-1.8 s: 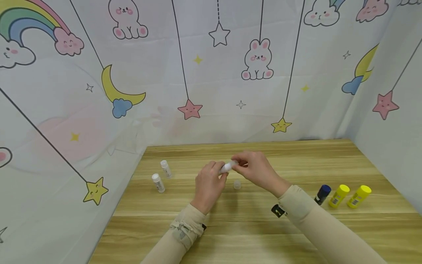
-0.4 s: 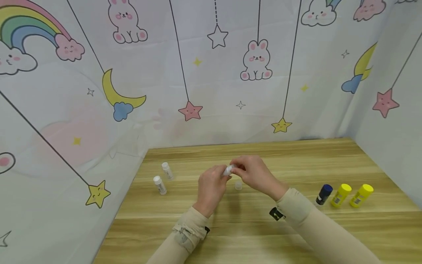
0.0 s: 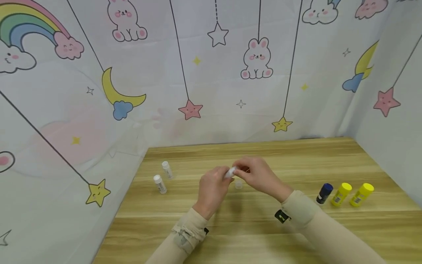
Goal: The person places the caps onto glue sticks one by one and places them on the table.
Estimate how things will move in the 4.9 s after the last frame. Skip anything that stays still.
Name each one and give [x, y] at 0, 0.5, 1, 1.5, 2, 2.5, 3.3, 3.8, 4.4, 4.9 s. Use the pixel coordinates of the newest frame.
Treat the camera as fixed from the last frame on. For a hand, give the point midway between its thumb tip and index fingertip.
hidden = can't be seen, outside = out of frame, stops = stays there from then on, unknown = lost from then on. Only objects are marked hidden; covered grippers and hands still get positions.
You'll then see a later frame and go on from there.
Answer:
white glue stick: [229, 173] [234, 178] [242, 183] [250, 188] [259, 189] [267, 189] [279, 188] [286, 189] [295, 191] [303, 193]
clear glue stick cap: [234, 170] [241, 172] [248, 176] [256, 179] [265, 180] [272, 180] [283, 179] [290, 180] [299, 181] [305, 184]
left hand: [228, 174] [222, 174] [208, 170] [196, 166] [179, 167] [170, 171] [164, 170] [161, 173] [160, 178] [160, 181]
right hand: [228, 171] [236, 172] [241, 176] [249, 181] [258, 183] [265, 183] [275, 181] [281, 181] [289, 182] [294, 182]

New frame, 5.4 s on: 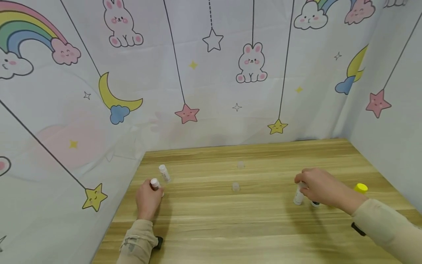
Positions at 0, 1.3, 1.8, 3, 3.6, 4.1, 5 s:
white glue stick: [156, 185] [159, 181] [165, 180] [181, 166] [197, 163] [206, 162] [217, 161]
clear glue stick cap: [235, 187] [235, 187] [235, 187] [235, 187] [235, 187] [240, 184] [243, 173]
left hand: [157, 186] [159, 181] [165, 179] [182, 166] [198, 163] [207, 162] [217, 162]
right hand: [292, 185] [265, 173] [249, 175] [231, 182] [229, 187] [233, 185] [236, 172]

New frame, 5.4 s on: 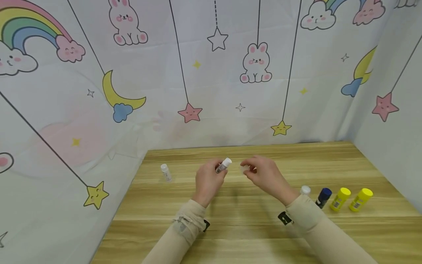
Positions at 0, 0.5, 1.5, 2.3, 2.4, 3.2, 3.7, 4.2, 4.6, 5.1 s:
white glue stick: [224, 165] [228, 169] [231, 171] [231, 172] [231, 173] [233, 174] [234, 173] [238, 178] [244, 188] [254, 193]
clear glue stick cap: [245, 169] [244, 165] [240, 166] [240, 168] [240, 168] [239, 170] [240, 169] [242, 173] [250, 180] [260, 184]
left hand: [223, 165] [227, 168] [229, 172] [229, 172] [230, 172] [232, 175] [232, 175] [231, 171] [226, 168] [216, 162]
right hand: [238, 169] [237, 165] [234, 164] [233, 166] [233, 167] [233, 169] [233, 169] [236, 172] [242, 179] [251, 184]

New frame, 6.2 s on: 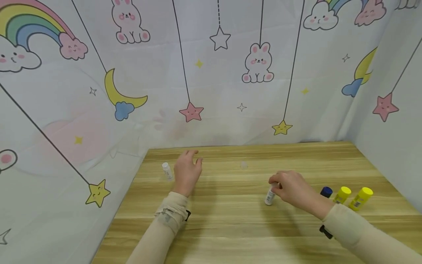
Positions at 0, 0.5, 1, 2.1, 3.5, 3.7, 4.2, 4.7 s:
white glue stick: [270, 195] [277, 195] [282, 196] [286, 196] stops
white glue stick: [167, 171] hidden hidden hidden [168, 167] [167, 167] [171, 163] [179, 159]
clear glue stick cap: [274, 186] [280, 187] [286, 187] hidden [288, 188] stops
left hand: [197, 154] [184, 153] [177, 155] [169, 158] [166, 168] [167, 167] [171, 164] [178, 159]
right hand: [266, 186] [271, 187] [275, 188] [273, 183] [248, 153] [246, 152] [240, 151] [236, 151]

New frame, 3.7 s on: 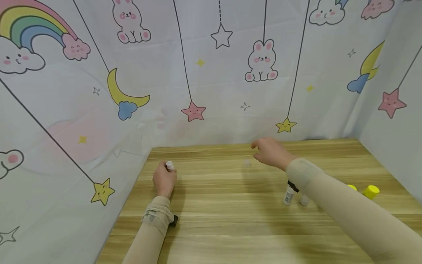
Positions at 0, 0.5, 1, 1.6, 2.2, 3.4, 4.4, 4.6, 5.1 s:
white glue stick: [169, 166] [173, 163] [181, 159] [187, 158] [189, 159] [193, 160] [201, 160] [203, 159] [209, 160]
clear glue stick cap: [247, 163] [247, 163] [247, 163] hidden hidden hidden [254, 155] stops
left hand: [169, 166] [173, 163] [180, 158] [187, 157] [190, 157] [194, 159] [201, 159] [202, 158] [208, 160]
right hand: [248, 152] [243, 151] [238, 151] [241, 157] [242, 163] [241, 158] [248, 156] [249, 155] [246, 158]

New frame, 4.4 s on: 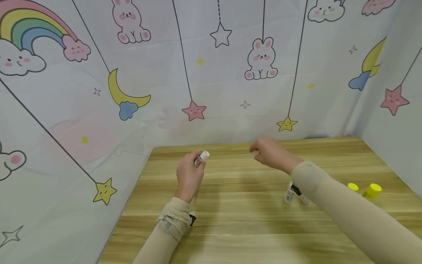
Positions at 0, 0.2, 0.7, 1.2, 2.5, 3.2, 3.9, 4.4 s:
white glue stick: [202, 158] [204, 158] [210, 159] [214, 161] [225, 164] [227, 166] stops
clear glue stick cap: [255, 153] [255, 154] [252, 155] [248, 156] [237, 159] [236, 160] [236, 161] [235, 164]
left hand: [202, 157] [203, 157] [209, 158] [214, 161] [224, 164] [226, 166] stops
right hand: [248, 154] [249, 153] [246, 156] [242, 156] [232, 158] [231, 159] [230, 162] [229, 163]

